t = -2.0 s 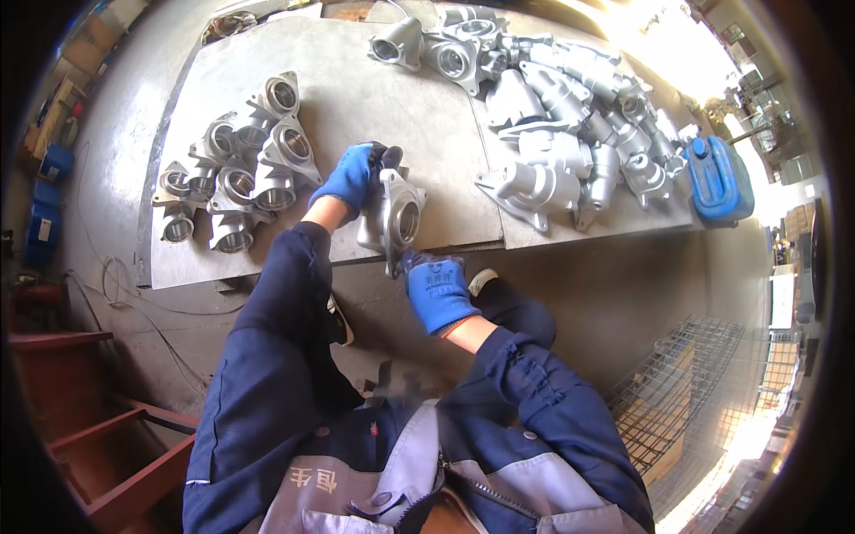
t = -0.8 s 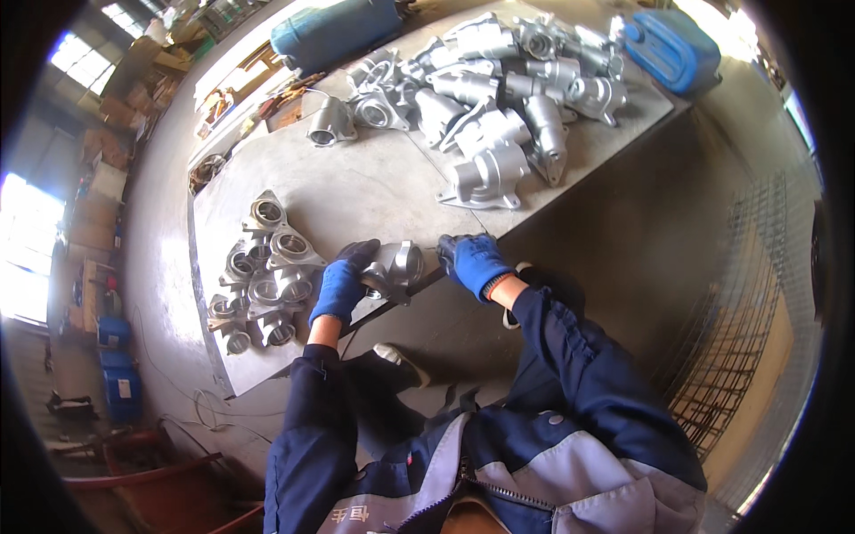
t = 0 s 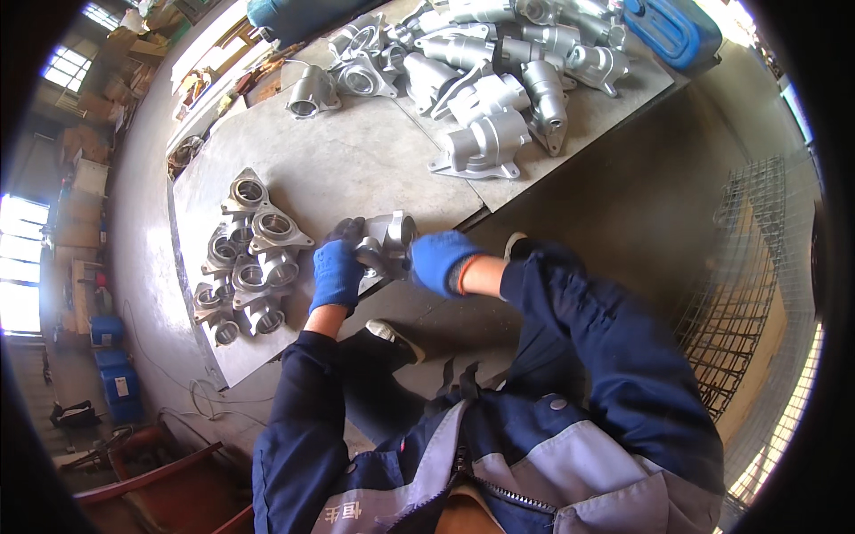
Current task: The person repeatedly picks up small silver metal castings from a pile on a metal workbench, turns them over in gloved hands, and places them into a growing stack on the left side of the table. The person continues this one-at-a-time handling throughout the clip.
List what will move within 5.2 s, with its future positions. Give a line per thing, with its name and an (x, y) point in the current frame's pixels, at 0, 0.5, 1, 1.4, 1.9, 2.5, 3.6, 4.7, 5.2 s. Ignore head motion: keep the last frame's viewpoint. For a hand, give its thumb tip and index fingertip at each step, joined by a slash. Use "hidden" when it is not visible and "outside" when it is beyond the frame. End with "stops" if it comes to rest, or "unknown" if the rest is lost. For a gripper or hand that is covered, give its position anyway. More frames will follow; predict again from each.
silver flanged metal casting: (385, 240) (390, 241) (387, 244) (387, 243) (385, 244) (376, 229) (387, 231) (382, 211) (387, 217)
small dark deburring tool: (410, 251) (429, 212) (427, 241) (414, 214) (420, 243) hidden (424, 257) (413, 178) (426, 210)
left hand: (362, 254)/(360, 220) (367, 261)/(362, 224) (364, 254)/(360, 223) (365, 257)/(359, 222) (365, 251)/(362, 222) (360, 220)/(354, 194) (381, 220)/(377, 203) (380, 181)/(379, 197) (378, 214)/(383, 195)
right hand: (419, 263)/(424, 263) (438, 215)/(439, 214) (426, 247)/(425, 237) (418, 220)/(420, 214) (424, 248)/(426, 246) (392, 236)/(395, 241) (423, 260)/(429, 256) (416, 180)/(418, 178) (427, 218)/(427, 211)

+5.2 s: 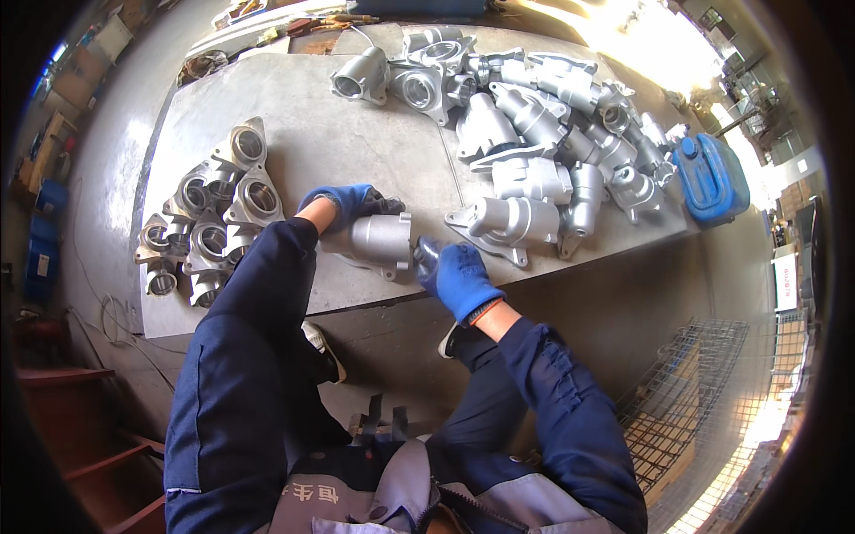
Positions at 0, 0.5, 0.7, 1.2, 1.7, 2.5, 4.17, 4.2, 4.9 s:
silver flanged metal casting: (378, 240) (376, 250) (364, 256) (305, 183) (297, 150) stops
silver flanged metal casting: (510, 223) (510, 223) (510, 223) (510, 223) (510, 223) (354, 270) stops
small dark deburring tool: (422, 254) (446, 308) (452, 331) (452, 330) (526, 312) (404, 275) (398, 269) (397, 254) (375, 301)
left hand: (369, 232)/(381, 214) (390, 208)/(381, 223) (364, 218)/(360, 218) (303, 172)/(295, 157) (426, 164)/(399, 125) (332, 279)/(352, 221) (349, 280)/(363, 230) (349, 280)/(364, 229) (358, 280)/(367, 226)
right hand: (420, 263)/(422, 255) (438, 307)/(446, 307) (438, 333)/(447, 333) (444, 332)/(447, 322) (546, 291)/(528, 283) (407, 279)/(406, 276) (400, 264)/(402, 271) (402, 258)/(404, 263) (382, 313)/(385, 309)

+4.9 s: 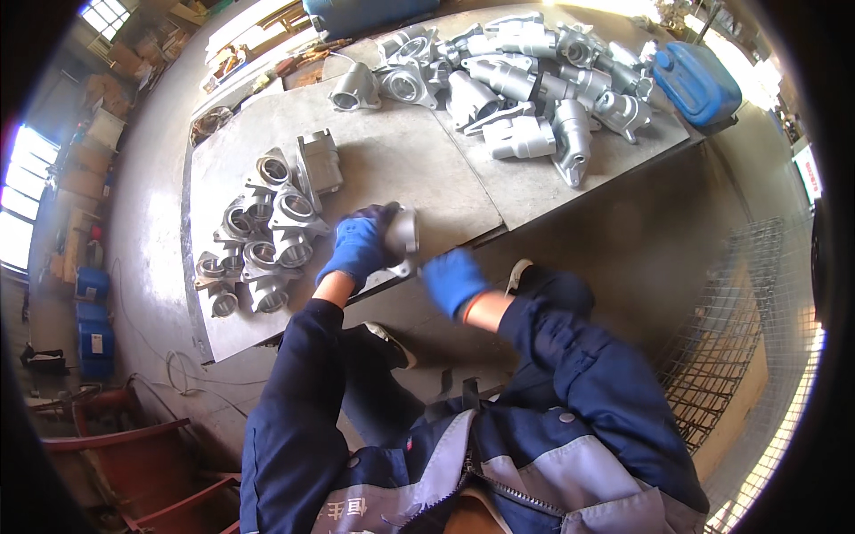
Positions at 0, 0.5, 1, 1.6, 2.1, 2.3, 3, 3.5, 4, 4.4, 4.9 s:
silver flanged metal casting: (397, 238) (406, 233) (405, 236) (390, 215) (423, 211) (421, 213) (416, 190) (416, 183) (414, 189) (417, 195) (419, 198)
small dark deburring tool: (422, 271) (437, 210) (438, 242) (421, 207) (455, 192) (452, 202) (459, 197) (444, 161) (440, 168) (451, 180) (460, 210)
left hand: (403, 254)/(399, 206) (404, 251)/(408, 207) (404, 256)/(407, 208) (391, 210)/(387, 183) (399, 220)/(403, 198) (399, 221)/(399, 204) (402, 169)/(409, 154) (402, 182)/(405, 165) (410, 193)/(404, 167) (411, 201)/(412, 172) (412, 205)/(415, 174)
right hand: (431, 279)/(433, 277) (444, 210)/(446, 209) (440, 247)/(440, 245) (410, 203)/(411, 206) (464, 189)/(464, 192) (459, 201)/(460, 203) (466, 198)/(464, 198) (451, 162)/(452, 166) (449, 167)/(451, 171) (455, 187)/(456, 187) (462, 214)/(461, 211)

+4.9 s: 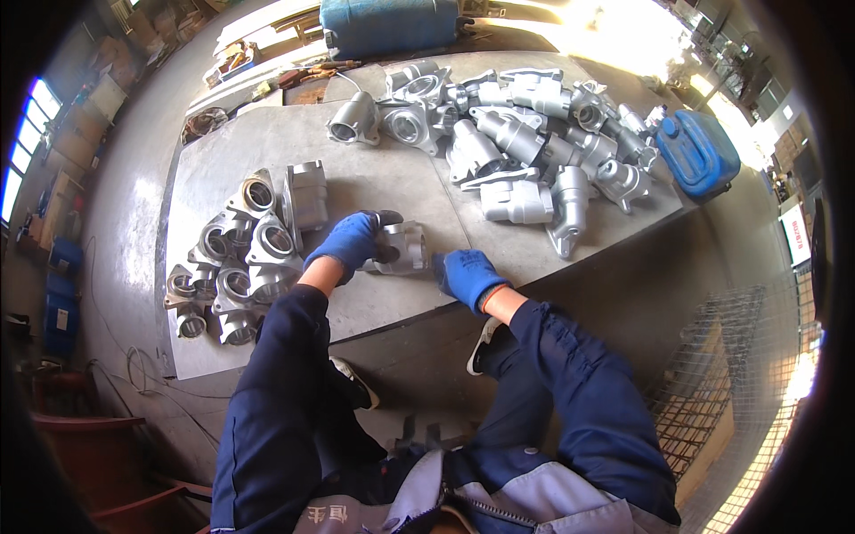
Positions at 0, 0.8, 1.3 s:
silver flanged metal casting: (398, 248) (417, 266) (409, 266)
small dark deburring tool: (438, 266) (479, 333) (442, 282)
left hand: (391, 256)/(398, 224) (432, 288)/(439, 264) (393, 309)/(374, 267)
right hand: (440, 270)/(440, 266) (467, 336)/(467, 322) (444, 289)/(443, 290)

